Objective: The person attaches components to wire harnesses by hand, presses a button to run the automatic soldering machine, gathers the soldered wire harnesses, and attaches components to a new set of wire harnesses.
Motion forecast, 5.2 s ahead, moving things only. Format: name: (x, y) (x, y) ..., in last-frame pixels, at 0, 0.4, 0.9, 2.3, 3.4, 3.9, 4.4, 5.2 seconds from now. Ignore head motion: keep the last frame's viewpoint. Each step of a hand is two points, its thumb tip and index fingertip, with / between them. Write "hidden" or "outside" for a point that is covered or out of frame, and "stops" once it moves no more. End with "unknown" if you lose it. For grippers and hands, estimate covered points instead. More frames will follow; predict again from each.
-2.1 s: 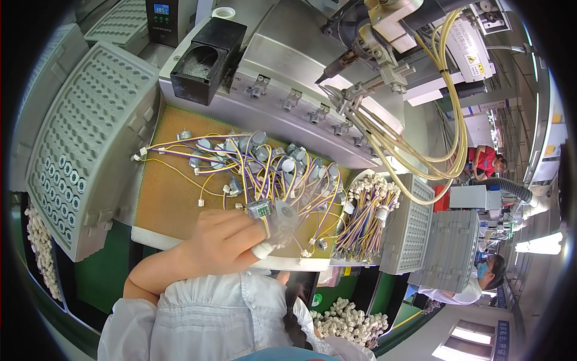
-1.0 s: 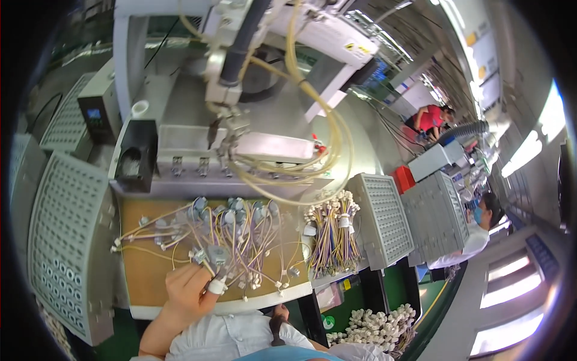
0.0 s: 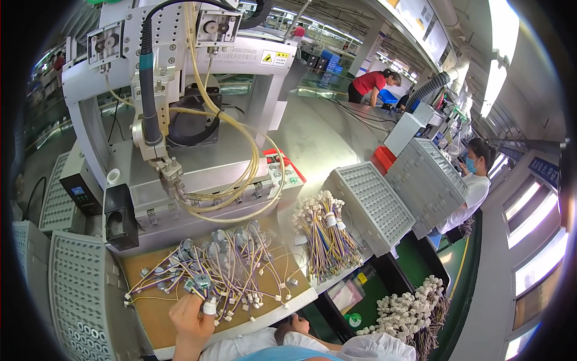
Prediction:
pair of small motors with circuit boards and wires: (197, 283) (198, 283) (165, 240) (172, 205) (165, 217) (174, 258) (205, 274) (207, 286)
left hand: (211, 301)/(204, 297) (210, 300)/(204, 297) (171, 261)/(169, 251) (172, 224)/(167, 222) (170, 237)/(163, 232) (182, 282)/(175, 274) (214, 303)/(203, 297) (214, 303)/(204, 300)
right hand: (292, 314)/(295, 319) (293, 313)/(297, 318) (323, 320)/(323, 320) (294, 275)/(296, 270) (296, 274)/(297, 268) (293, 272)/(294, 266) (332, 306)/(330, 307) (288, 319)/(299, 317)

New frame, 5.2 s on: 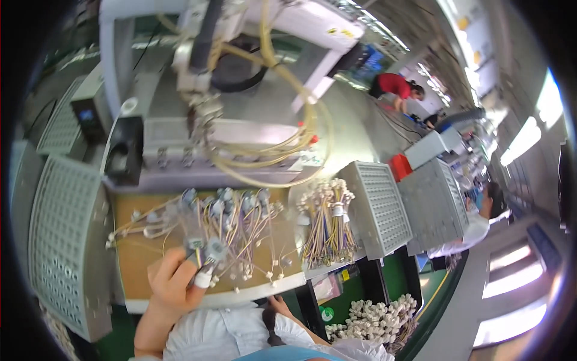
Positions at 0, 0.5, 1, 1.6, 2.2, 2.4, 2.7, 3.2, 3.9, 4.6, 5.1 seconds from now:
pair of small motors with circuit boards and wires: (205, 248) (195, 239) (202, 238) (200, 237) (198, 239) (168, 241) (169, 218) (143, 214) hidden hidden hidden
left hand: (207, 268)/(197, 263) (197, 261)/(187, 259) (203, 260)/(193, 259) (201, 259)/(192, 258) (200, 260)/(189, 259) (167, 263)/(163, 252) (167, 232)/(171, 220) (146, 225)/(137, 206) (120, 247)/(108, 233) (151, 266)/(148, 257) (155, 255)/(156, 248)
right hand: (265, 295)/(274, 296) (260, 292)/(269, 295) (258, 287)/(267, 292) (257, 291)/(268, 293) (259, 292)/(272, 294) (271, 295)/(280, 298) (304, 320)/(298, 309) (311, 251)/(308, 238) (312, 243)/(309, 233) (306, 233)/(305, 220) (292, 228)/(287, 218)

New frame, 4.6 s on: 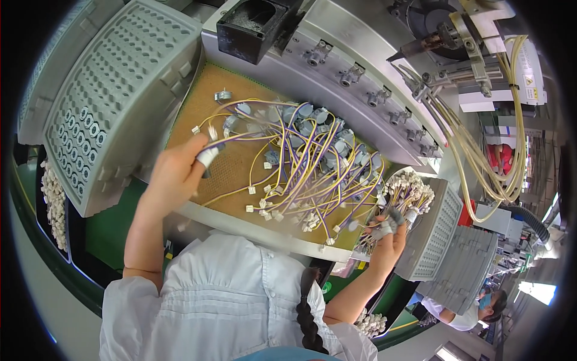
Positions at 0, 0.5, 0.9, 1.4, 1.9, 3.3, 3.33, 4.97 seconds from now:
left hand: (209, 163)/(210, 151) (228, 159)/(231, 148) (234, 184)/(234, 173) (274, 106)/(284, 101) (187, 144)/(191, 125) (192, 113)/(194, 97) (192, 111)/(196, 94) (289, 162)/(326, 154)
right hand: (386, 223)/(392, 210) (397, 224)/(405, 213) (410, 181)/(410, 167) (396, 160)/(389, 143) (347, 222)/(347, 201) (273, 217)/(262, 194) (274, 219)/(264, 195) (345, 194)/(366, 183)

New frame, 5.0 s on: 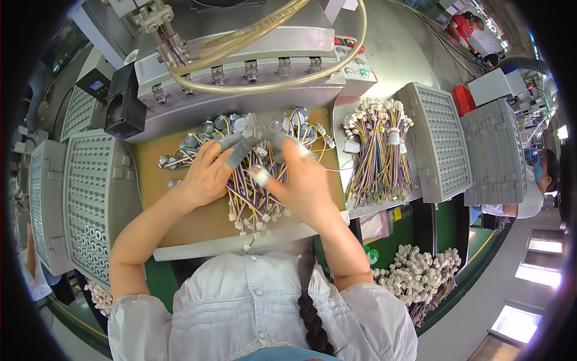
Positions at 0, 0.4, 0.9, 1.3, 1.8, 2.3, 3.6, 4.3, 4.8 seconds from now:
pile of yellow-purple wire harnesses with round motors: (248, 167) (256, 164) (265, 165) (173, 167) (152, 191) (148, 188) (146, 174) (104, 187) (74, 187)
small bunch of wire harnesses with round motors: hidden hidden hidden hidden hidden hidden hidden (214, 209) (226, 172)
left hand: (228, 173)/(239, 147) (241, 166)/(256, 157) (263, 186)/(270, 183) (150, 154)/(161, 141) (154, 169)/(156, 148) (139, 174)/(151, 152) (165, 221)/(132, 168) (72, 189)/(80, 170) (48, 177)/(53, 162)
right hand: (268, 167)/(282, 145) (288, 211)/(303, 193) (294, 200)/(294, 188) (256, 137)/(258, 127) (145, 154)/(142, 138) (179, 182)/(159, 162) (127, 196)/(116, 165) (189, 191)/(183, 145) (253, 131)/(250, 123)

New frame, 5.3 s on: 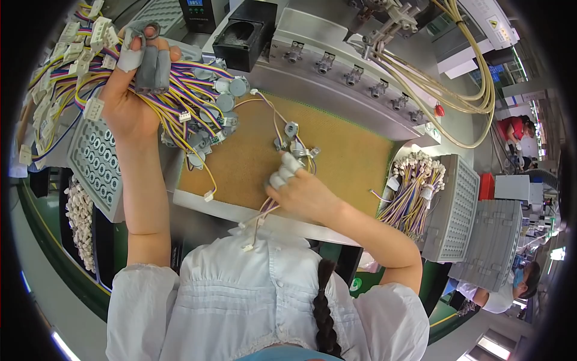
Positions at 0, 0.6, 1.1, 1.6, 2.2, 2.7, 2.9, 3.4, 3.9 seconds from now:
pile of yellow-purple wire harnesses with round motors: (149, 86) (153, 99) (155, 101) (152, 107) (150, 108) (192, 114) (193, 113) (211, 118) (222, 119)
small bunch of wire harnesses with round motors: (290, 162) (291, 120) (279, 147) (284, 156) (314, 146) (296, 153) (338, 157) (303, 149) (324, 173)
left hand: (121, 55)/(139, 35) (124, 68)/(145, 49) (130, 75)/(133, 55) (126, 80)/(137, 63) (131, 81)/(129, 61) (183, 80)/(197, 66) (183, 74)/(196, 66) (218, 83)/(219, 71) (219, 88)/(227, 83)
right hand: (287, 193)/(279, 184) (272, 121)/(278, 110) (280, 173)/(273, 136) (301, 182)/(287, 146) (299, 154)/(298, 138) (279, 157)/(286, 133) (315, 157)/(321, 141) (281, 155)/(297, 123) (297, 181)/(305, 151)

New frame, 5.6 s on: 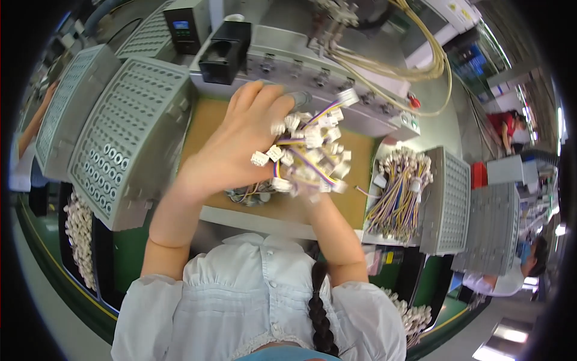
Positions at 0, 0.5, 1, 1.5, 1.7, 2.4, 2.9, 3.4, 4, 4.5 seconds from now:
pile of yellow-purple wire harnesses with round motors: (288, 158) (243, 151) (230, 106) (228, 107) (224, 105) (247, 132) (241, 153) (249, 148) (248, 147) (252, 140)
small white paper label with band: (380, 181) (380, 181) (380, 181) (380, 181) (380, 181) (380, 181) (378, 180) (381, 168) (304, 126) (307, 148)
left hand: (279, 158)/(284, 104) (255, 152)/(269, 123) (233, 86)/(239, 75) (228, 84)/(235, 78) (231, 86)/(236, 79) (229, 131)/(246, 120) (228, 132)/(236, 134) (244, 148)/(247, 125) (250, 142)/(261, 128) (265, 138)/(270, 122)
right hand: (261, 162)/(273, 132) (290, 186)/(294, 153) (237, 204)/(234, 186) (249, 211)/(245, 206) (298, 185)/(290, 187) (268, 189)/(275, 177) (374, 200)/(381, 191) (377, 171)/(379, 157) (301, 137)/(288, 110) (319, 148)/(301, 125)

